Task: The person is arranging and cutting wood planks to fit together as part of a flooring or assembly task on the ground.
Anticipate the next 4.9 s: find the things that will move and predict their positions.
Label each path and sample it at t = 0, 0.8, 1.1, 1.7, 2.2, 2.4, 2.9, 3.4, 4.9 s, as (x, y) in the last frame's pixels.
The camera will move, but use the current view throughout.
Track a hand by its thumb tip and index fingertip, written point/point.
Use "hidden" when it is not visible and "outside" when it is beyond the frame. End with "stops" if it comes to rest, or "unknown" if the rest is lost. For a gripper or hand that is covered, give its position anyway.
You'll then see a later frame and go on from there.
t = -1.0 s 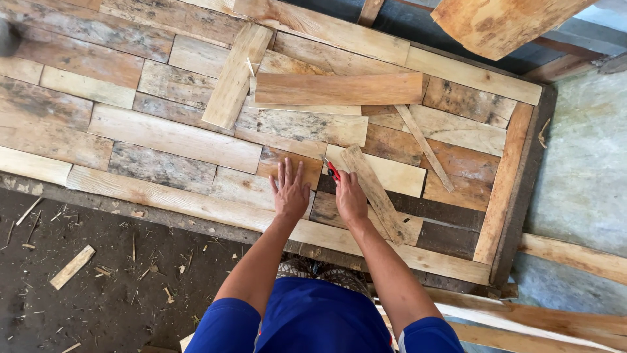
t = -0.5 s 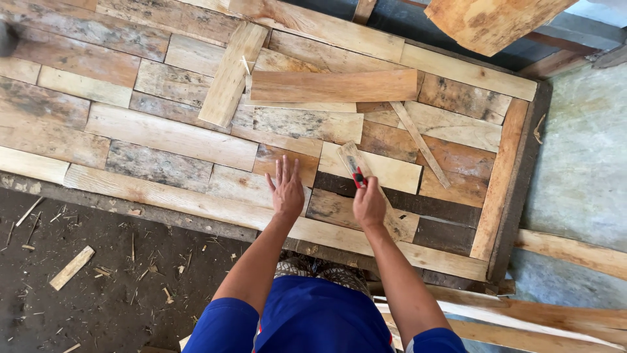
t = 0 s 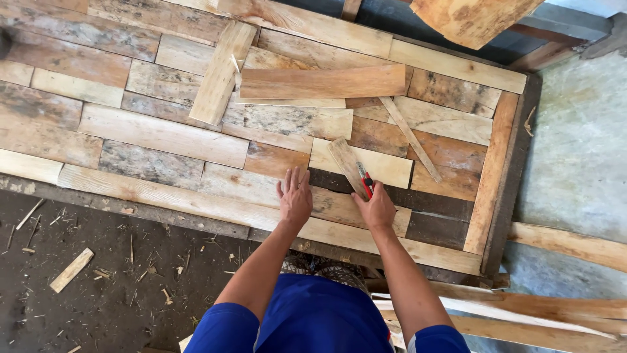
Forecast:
red utility knife: (365, 178) (364, 177) (360, 180) (357, 179) (356, 180) (357, 181) (357, 181) (357, 182) (326, 201)
left hand: (309, 190)/(306, 171) (303, 188)/(288, 166) (306, 189)/(298, 166) (307, 193)/(304, 172) (310, 194)/(305, 172) (310, 194)/(305, 172) (309, 194)/(305, 172) (309, 194)/(308, 171) (303, 199)/(298, 185)
right hand: (351, 195)/(373, 183) (356, 194)/(375, 181) (356, 199)/(371, 180) (355, 198)/(366, 179) (354, 198)/(364, 180) (354, 196)/(363, 178) (354, 196)/(363, 178) (356, 194)/(364, 177) (332, 213)/(331, 196)

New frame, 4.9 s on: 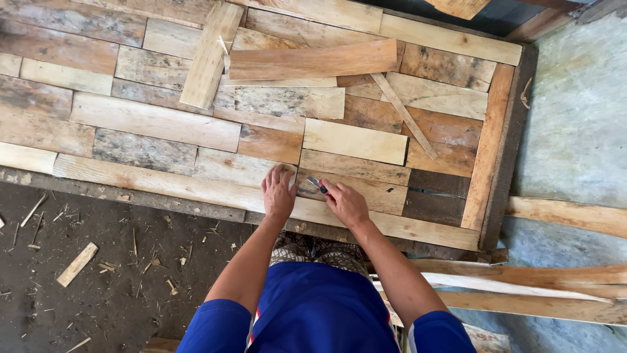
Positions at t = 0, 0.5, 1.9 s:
red utility knife: (319, 185) (319, 178) (359, 172)
right hand: (326, 198)/(325, 180) (323, 191)/(325, 172) (355, 183)/(364, 177)

